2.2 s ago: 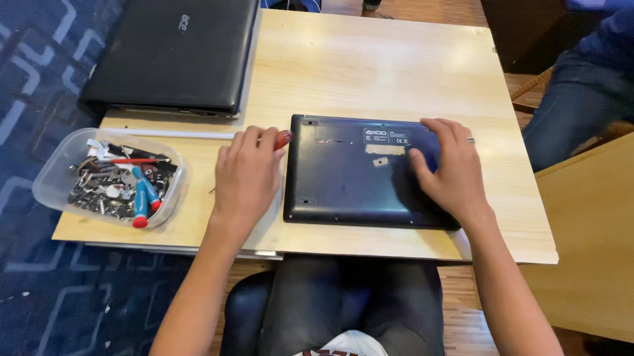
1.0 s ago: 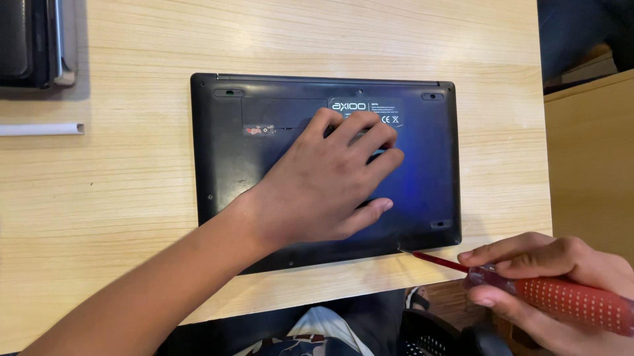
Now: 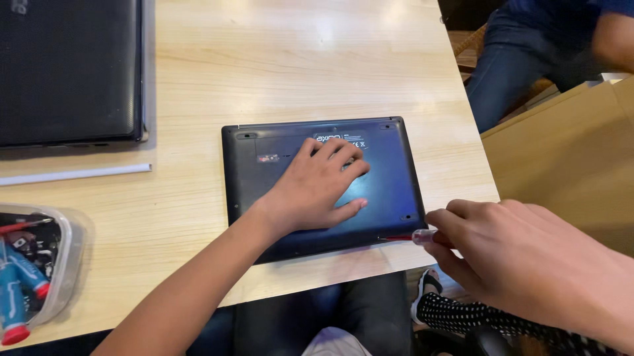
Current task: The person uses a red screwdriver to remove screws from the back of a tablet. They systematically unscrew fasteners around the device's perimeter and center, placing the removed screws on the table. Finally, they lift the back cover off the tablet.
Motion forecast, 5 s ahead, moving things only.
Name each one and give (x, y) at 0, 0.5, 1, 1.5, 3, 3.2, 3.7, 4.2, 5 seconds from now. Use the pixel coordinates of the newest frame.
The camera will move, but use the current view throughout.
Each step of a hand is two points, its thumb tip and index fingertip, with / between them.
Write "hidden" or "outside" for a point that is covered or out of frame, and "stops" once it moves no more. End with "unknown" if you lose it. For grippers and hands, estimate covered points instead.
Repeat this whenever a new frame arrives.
red-handled screwdriver: (426, 237) (393, 245) (397, 246) (400, 247) (399, 245) (398, 246) (404, 246) (411, 242) (408, 247)
left hand: (365, 202)/(359, 173) (367, 203)/(364, 173) (364, 204)/(363, 174) (363, 205)/(364, 176) (363, 205)/(365, 178) (364, 205)/(364, 177) (363, 205)/(364, 177) (378, 243)/(380, 219) (380, 246)/(388, 235)
right hand: (425, 251)/(456, 249) (423, 251)/(426, 257) (442, 237)/(419, 232) (437, 233)/(441, 241) (424, 231)/(440, 233) (429, 244)/(419, 231) (413, 239)/(450, 236) (449, 238)/(445, 231) (450, 244)/(431, 238)

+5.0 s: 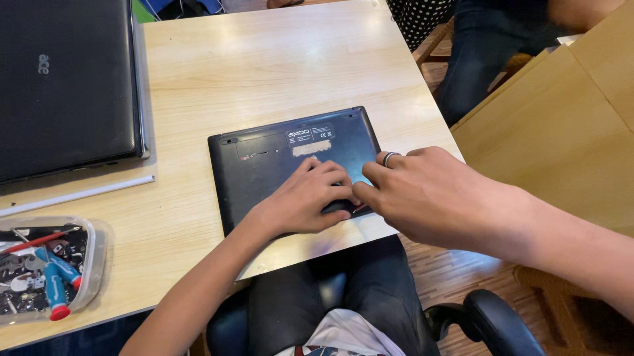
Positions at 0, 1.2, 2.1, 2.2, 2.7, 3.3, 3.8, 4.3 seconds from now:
red-handled screwdriver: (362, 207) hidden hidden hidden (399, 207) (407, 227) (384, 254) (407, 241)
left hand: (349, 215)/(354, 205) (348, 212)/(349, 204) (345, 212)/(342, 210) (347, 212)/(348, 209) (350, 209)/(354, 210) stops
right hand: (396, 198)/(379, 196) (386, 199)/(367, 203) (377, 193)/(371, 203) (390, 197)/(384, 207) (403, 204)/(415, 206) (408, 233)/(414, 225) (384, 258)/(385, 255) (406, 246)/(408, 241)

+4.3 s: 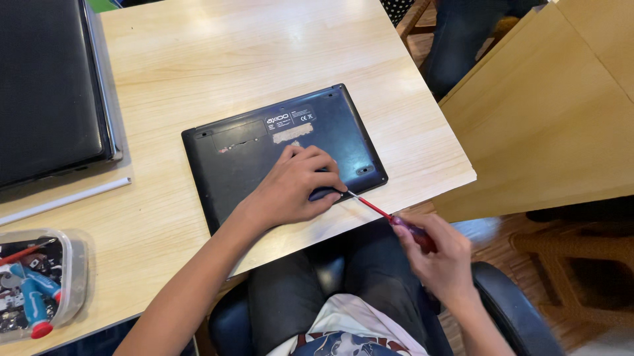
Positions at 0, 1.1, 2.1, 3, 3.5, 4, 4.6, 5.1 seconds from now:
red-handled screwdriver: (398, 222) (391, 193) (333, 201) (341, 190) (346, 184) (367, 171) (406, 173) (389, 223)
left hand: (337, 194)/(342, 195) (337, 194)/(341, 196) (340, 197)/(335, 192) (333, 198)/(335, 191) (338, 195)/(341, 187) (336, 181)/(334, 195) (336, 175)/(330, 177) (340, 190)/(339, 190)
right hand: (398, 227)/(399, 221) (390, 190)/(395, 188) (361, 183)/(344, 181) (365, 178)/(364, 182) (385, 160)/(375, 171) (418, 152)/(404, 161) (415, 182)/(422, 166) (388, 233)/(387, 216)

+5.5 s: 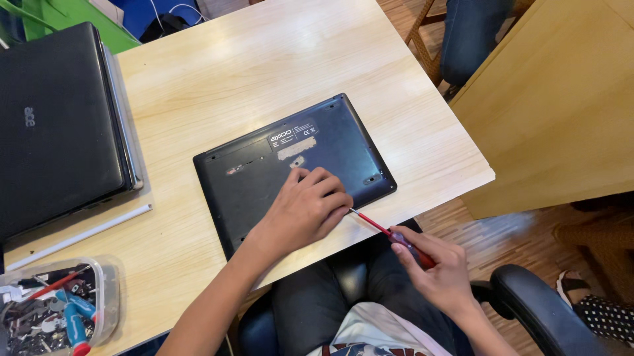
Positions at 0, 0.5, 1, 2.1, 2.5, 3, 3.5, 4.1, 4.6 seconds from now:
red-handled screwdriver: (396, 238) (401, 236) (413, 240) (413, 231) (411, 231) (353, 232) (234, 247) hidden hidden
left hand: (348, 204)/(346, 207) (347, 208)/(348, 197) (370, 234)/(362, 238) (253, 234)/(262, 229) (164, 233)/(169, 225) (162, 268)/(163, 253) (220, 274)/(213, 262) stops
right hand: (395, 247)/(393, 230) (400, 245)/(399, 231) (411, 247)/(410, 233) (416, 238)/(416, 224) (410, 239)/(411, 221) (357, 241)/(353, 225) (237, 245)/(252, 229) (213, 250)/(233, 265) (211, 256)/(232, 263)

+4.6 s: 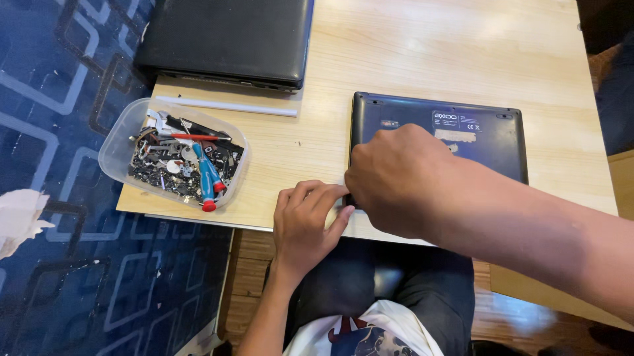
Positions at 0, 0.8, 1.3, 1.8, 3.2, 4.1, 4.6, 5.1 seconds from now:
left hand: (348, 206)/(347, 192) (341, 208)/(338, 199) (343, 210)/(337, 202) (344, 212)/(334, 205) (349, 210)/(346, 198) stops
right hand: (377, 187)/(386, 204) (372, 186)/(378, 212) (359, 182)/(357, 199) (359, 190)/(369, 211) (376, 176)/(392, 191) (373, 175)/(386, 189) (372, 183)/(381, 192) (372, 185)/(388, 193)

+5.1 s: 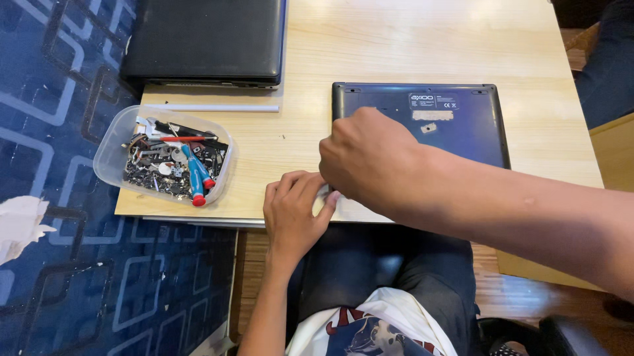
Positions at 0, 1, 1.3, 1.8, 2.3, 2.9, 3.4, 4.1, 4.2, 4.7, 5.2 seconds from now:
red-handled screwdriver: hidden hidden hidden hidden hidden hidden (394, 180) (392, 212) (389, 217) (376, 228) (414, 227)
left hand: (336, 193)/(329, 183) (331, 196)/(327, 183) (329, 197)/(326, 186) (330, 196)/(324, 188) (332, 201)/(322, 189) (337, 190)/(338, 182) (340, 188)/(342, 187) stops
right hand: (350, 165)/(365, 171) (353, 163)/(365, 176) (349, 165)/(356, 172) (347, 170)/(362, 189) (355, 163)/(361, 176) (363, 155)/(365, 162) (405, 189)/(399, 171) (395, 221)/(392, 203) (391, 228)/(390, 209) (377, 239)/(379, 222) (415, 240)/(422, 220)

